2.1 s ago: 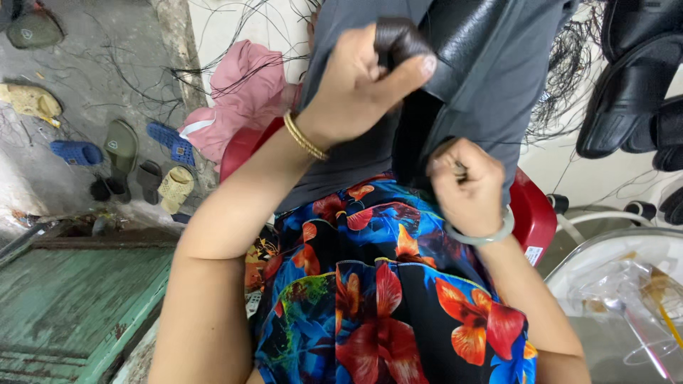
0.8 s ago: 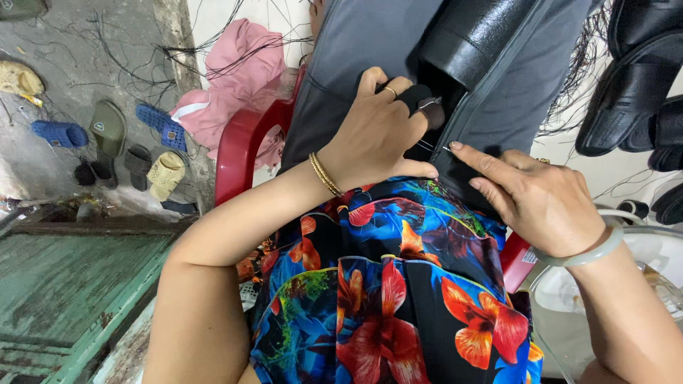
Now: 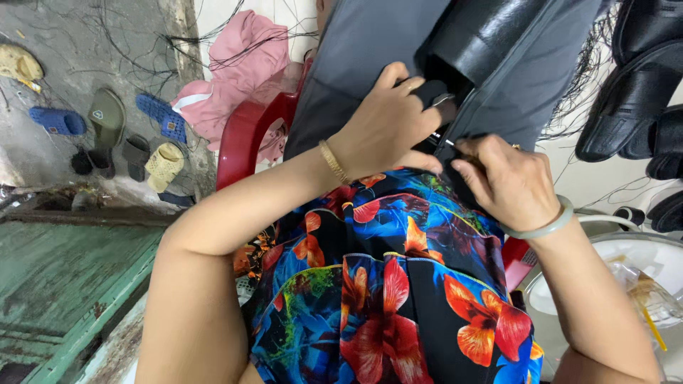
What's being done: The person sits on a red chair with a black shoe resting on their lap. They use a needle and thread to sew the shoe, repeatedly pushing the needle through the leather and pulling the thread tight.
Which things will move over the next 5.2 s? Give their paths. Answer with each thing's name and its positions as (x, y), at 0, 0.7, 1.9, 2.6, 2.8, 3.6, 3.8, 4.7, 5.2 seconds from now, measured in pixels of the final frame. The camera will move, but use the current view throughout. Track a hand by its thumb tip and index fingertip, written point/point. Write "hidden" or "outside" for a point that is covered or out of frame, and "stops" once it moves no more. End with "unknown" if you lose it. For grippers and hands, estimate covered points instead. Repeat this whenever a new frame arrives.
sewing awl needle: (449, 143) (456, 146) (453, 146) (457, 148) (455, 147) (508, 189) hidden hidden (502, 155)
black sewing thread: (433, 139) (436, 141) hidden hidden hidden hidden hidden (405, 81) (429, 106)
left hand: (436, 177)/(419, 125) (430, 152)/(416, 140) (443, 169)/(426, 119) (438, 180)/(446, 170) (434, 144)/(421, 132) (437, 144)/(428, 136) (398, 113)/(386, 125) (463, 186)/(417, 180) (438, 146)/(408, 142)
right hand: (460, 165)/(465, 148) (459, 158)/(467, 126) (490, 168)/(464, 142) (465, 160)/(467, 134) (465, 160)/(465, 122) (522, 216)/(507, 171) (519, 199)/(499, 199) (497, 184)/(477, 162) (485, 151)/(487, 143)

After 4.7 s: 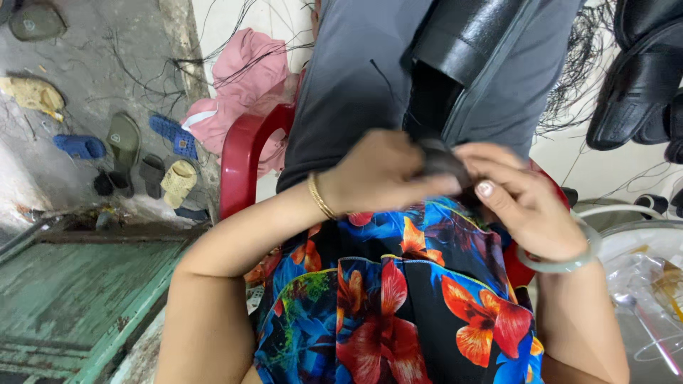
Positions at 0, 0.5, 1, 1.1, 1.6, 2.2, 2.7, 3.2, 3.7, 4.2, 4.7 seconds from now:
sewing awl needle: hidden (490, 151) (513, 160) (508, 155) (483, 144) (481, 126) (451, 143) (446, 143) (453, 147) (448, 142) (445, 140)
black sewing thread: (386, 85) (409, 108) (436, 135) hidden hidden hidden (333, 75) (349, 75) (367, 75) (320, 83) (323, 89)
left hand: (447, 184)/(405, 181) (426, 146)/(396, 144) (377, 140)/(378, 143) (403, 178)/(398, 181) (419, 164)/(400, 163) (369, 104)/(360, 118) (437, 179)/(423, 113) (433, 177)/(397, 126) (405, 145)/(415, 122) (405, 131)/(411, 128) (414, 166)/(408, 159)
right hand: (486, 180)/(466, 160) (473, 148)/(474, 140) (477, 151)/(482, 167) (480, 144)/(482, 164) (460, 126)/(461, 152) (496, 161)/(494, 131) (482, 171)/(462, 135) (472, 165)/(456, 135) (453, 160)/(470, 148) (455, 154)/(454, 118) (456, 154)/(452, 120)

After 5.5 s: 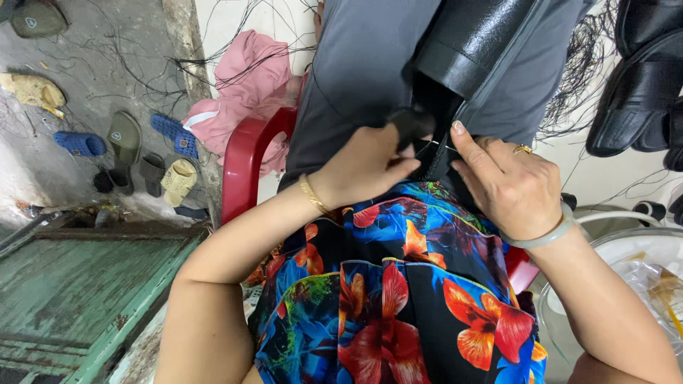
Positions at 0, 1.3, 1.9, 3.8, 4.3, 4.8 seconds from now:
sewing awl needle: (448, 147) (502, 166) hidden (497, 135) (458, 147) (452, 142)
black sewing thread: (331, 101) (404, 117) (434, 142) (425, 138) (430, 145) (428, 140)
left hand: (416, 161)/(403, 156) (416, 151)/(384, 158) (416, 151)/(397, 138) (306, 81)/(318, 80) (447, 182)/(440, 107) (438, 176)/(400, 136)
right hand: (460, 155)/(456, 128) (475, 158)/(477, 165) (638, 138)/(644, 119) (510, 170)/(506, 136) (487, 179)/(471, 141) (473, 166)/(467, 142)

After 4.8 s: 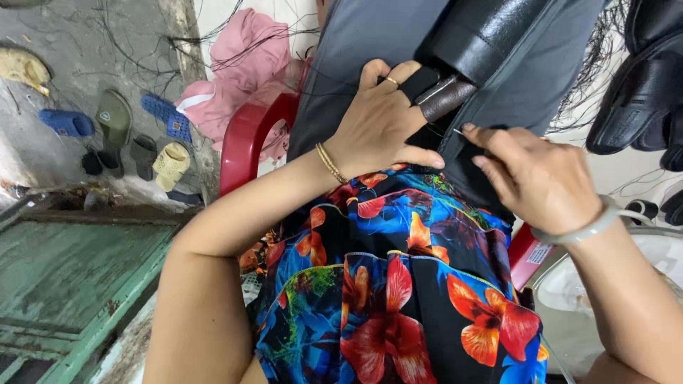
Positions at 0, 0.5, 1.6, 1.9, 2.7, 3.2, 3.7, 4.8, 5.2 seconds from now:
sewing awl needle: (460, 132) (468, 134) (514, 188) hidden hidden (523, 148) (533, 164) (545, 166) (473, 133)
black sewing thread: (434, 130) (440, 133) hidden hidden hidden hidden (492, 151) (443, 128) (429, 122)
left hand: (443, 168)/(406, 124) (429, 132)/(419, 128) (442, 139)/(424, 131) (414, 98)/(391, 99) (460, 165)/(460, 153) (443, 139)/(397, 136) (394, 100)/(371, 99) (452, 165)/(418, 153) (279, 53)/(252, 48)
right hand: (480, 158)/(475, 133) (468, 153)/(482, 111) (529, 218)/(514, 174) (542, 178)/(525, 187) (530, 175)/(513, 146) (495, 139)/(498, 133) (496, 159)/(503, 162) (500, 155)/(506, 152) (505, 168)/(491, 129)

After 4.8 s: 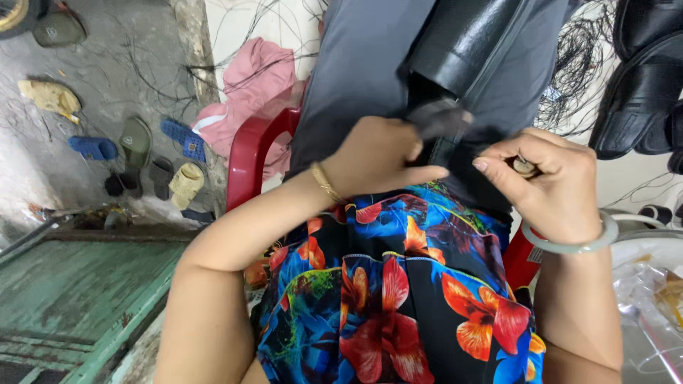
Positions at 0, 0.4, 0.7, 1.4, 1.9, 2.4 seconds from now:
sewing awl needle: (521, 165) (456, 139) (457, 142) (445, 132) (455, 141) hidden
left hand: (439, 169)/(407, 159) (279, 75)/(256, 71) (437, 174)/(438, 106) (434, 169)/(398, 131) (424, 166)/(427, 161) (439, 161)/(420, 138)
right hand: (479, 157)/(485, 154) (487, 170)/(472, 134) (490, 170)/(469, 138) (459, 152)/(466, 147) (462, 154)/(469, 128) (502, 173)/(473, 129)

